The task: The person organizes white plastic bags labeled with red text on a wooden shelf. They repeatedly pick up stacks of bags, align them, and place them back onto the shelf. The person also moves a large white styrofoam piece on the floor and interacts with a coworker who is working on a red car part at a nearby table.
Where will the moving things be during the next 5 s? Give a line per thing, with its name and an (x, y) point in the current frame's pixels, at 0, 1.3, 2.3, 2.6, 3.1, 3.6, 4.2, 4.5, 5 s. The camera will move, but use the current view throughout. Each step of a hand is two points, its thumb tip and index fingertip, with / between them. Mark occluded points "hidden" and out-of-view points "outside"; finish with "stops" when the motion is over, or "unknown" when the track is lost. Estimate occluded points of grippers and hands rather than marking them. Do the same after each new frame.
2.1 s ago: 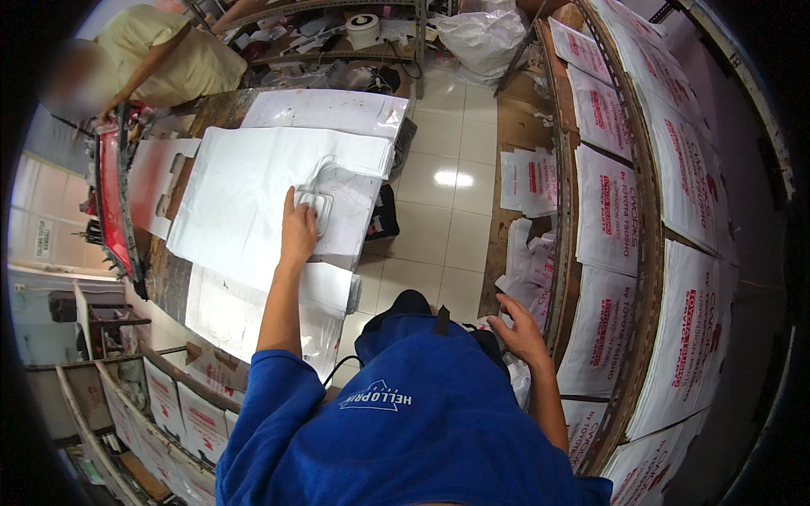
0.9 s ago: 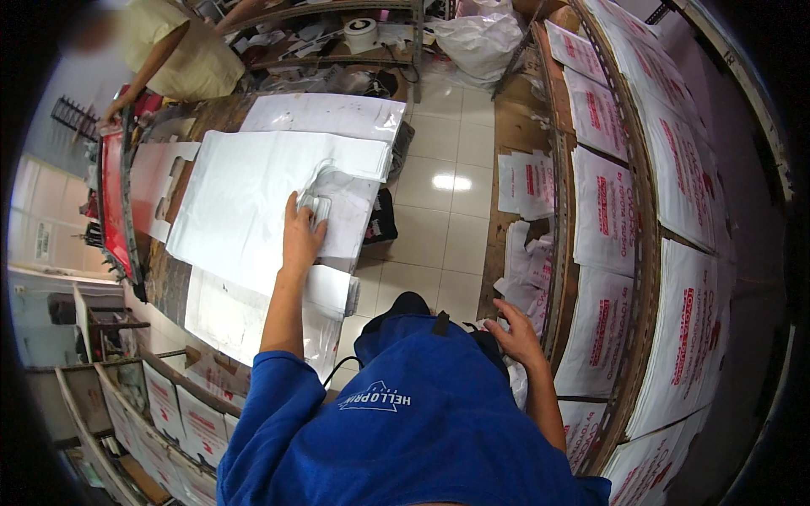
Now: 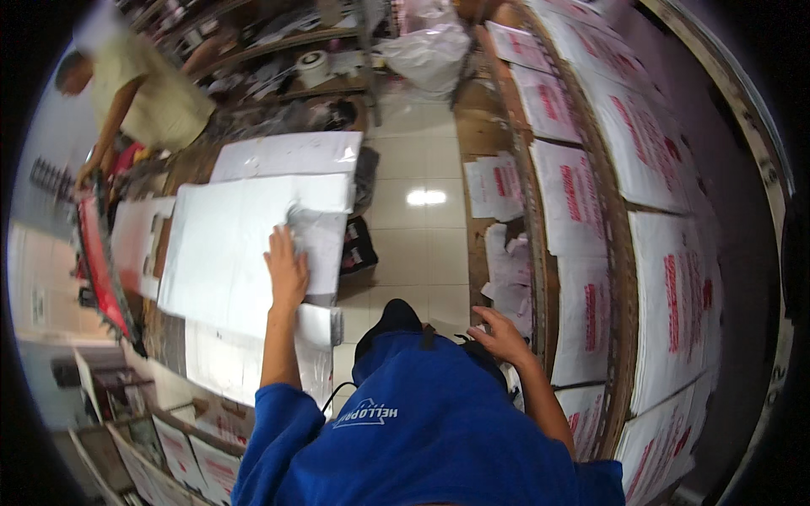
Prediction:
stack of white plastic bags with red print: (545, 105) (545, 105) (545, 105) (545, 105) (545, 105) (545, 105) (528, 72) (536, 119) (535, 131)
left hand: (301, 256)/(286, 229) (273, 383)/(263, 374) (401, 387)/(402, 380) (431, 353)/(428, 344) (456, 222)/(454, 218) (496, 110)/(494, 112) (521, 85)/(521, 79) (523, 89)/(525, 85) (527, 108)/(529, 108)
right hand: (470, 331)/(476, 309) (470, 399)/(475, 390) (476, 390)/(481, 386) (488, 344)/(489, 341) (518, 250)/(515, 247) (547, 156)/(550, 160) (558, 193)/(563, 201) (557, 194)/(562, 204) (560, 178)/(566, 188)

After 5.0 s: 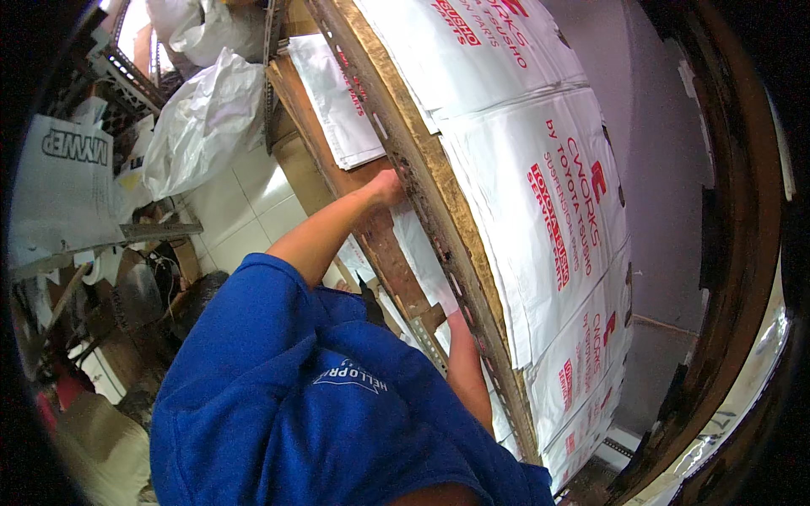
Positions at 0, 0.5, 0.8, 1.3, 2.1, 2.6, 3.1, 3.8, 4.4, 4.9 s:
stack of white plastic bags with red print: (424, 253) (417, 250) (420, 250) (414, 245) (419, 248) (409, 229) (409, 226) (404, 219) stops
left hand: (401, 190)/(403, 183) (390, 184)/(388, 171) (397, 183)/(398, 172) (387, 170)/(390, 162) (398, 202)/(406, 183) (397, 214)/(400, 209) (402, 213)/(409, 208) (382, 244)/(395, 233) stops
right hand: (459, 284)/(465, 281) (460, 295)/(465, 292) (461, 294)/(466, 291) (458, 288)/(462, 285) (445, 295)/(455, 294) (411, 268)/(427, 250) (421, 268)/(426, 251) (429, 253)/(438, 237) (426, 256)/(431, 245) (423, 261)/(427, 253)

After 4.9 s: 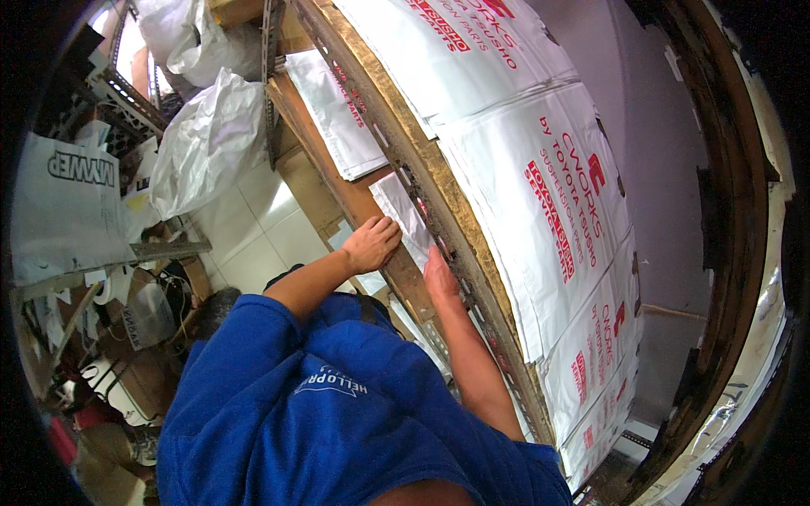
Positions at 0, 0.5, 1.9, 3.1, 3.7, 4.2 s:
stack of white plastic bags with red print: (404, 219) (402, 217) (418, 233) (428, 229) (417, 234) (418, 249)
left hand: (390, 252)/(400, 232) (384, 251)/(392, 231) (384, 219)/(382, 198) (418, 237)/(414, 235) (402, 243)/(396, 246) (346, 326)/(335, 321)
right hand: (430, 261)/(433, 252) (417, 267)/(426, 253) (461, 278)/(464, 273) (447, 282)/(448, 275) (439, 286)/(438, 282) (431, 312)/(452, 293)

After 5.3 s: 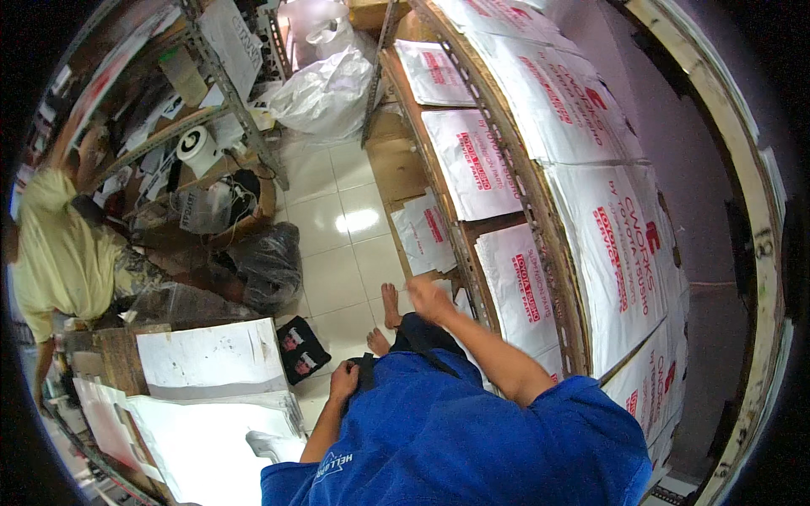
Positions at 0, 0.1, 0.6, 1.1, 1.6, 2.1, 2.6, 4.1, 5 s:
left hand: (356, 367)/(351, 365) (353, 372)/(348, 370) (359, 371)/(354, 369) (413, 394)/(404, 388) (437, 502)/(437, 487) outside outside unknown
right hand: (413, 294)/(411, 288) (406, 345)/(404, 338) (443, 323)/(446, 311) (442, 407)/(442, 394) (452, 395)/(454, 384) (415, 458)/(415, 447) (428, 452)/(431, 441) (463, 463)/(465, 455) (457, 441)/(461, 429)

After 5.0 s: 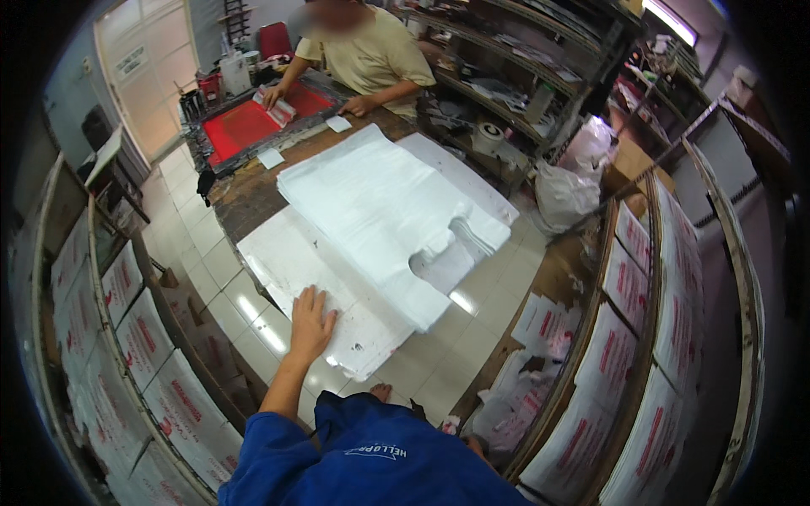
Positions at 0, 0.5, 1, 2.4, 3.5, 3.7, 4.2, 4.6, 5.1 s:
left hand: (337, 315)/(326, 294) (345, 310)/(334, 290) (342, 309)/(334, 291) (311, 301)/(296, 295) unknown
right hand: (456, 441)/(462, 439) (444, 383)/(448, 381) (452, 385)/(457, 383) (494, 363)/(494, 361) (506, 381)/(509, 379) (502, 371)/(503, 368) (503, 374)/(503, 372) (503, 368)/(502, 365) (494, 370)/(493, 367)

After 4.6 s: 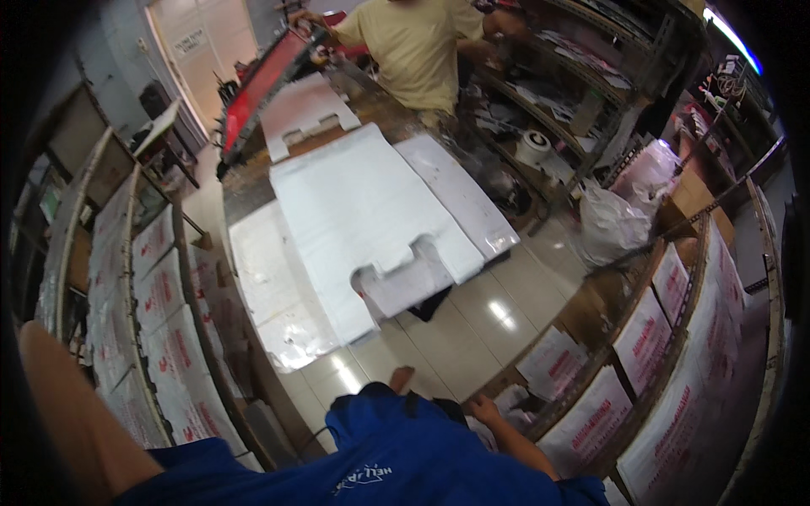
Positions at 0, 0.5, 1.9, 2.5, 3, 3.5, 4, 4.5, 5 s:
left hand: outside (391, 460)/(474, 401) outside/(629, 485) (280, 257)/(276, 253) (285, 273)/(274, 264) (271, 269)/(273, 266) (272, 224)/(277, 218) (293, 223)/(291, 217) (302, 212)/(300, 206)
right hand: (470, 404)/(474, 400) (463, 401)/(466, 398) (470, 406)/(473, 404) (470, 394)/(474, 392) (456, 378)/(462, 375) (462, 383)/(467, 381) (468, 376)/(473, 375) stops

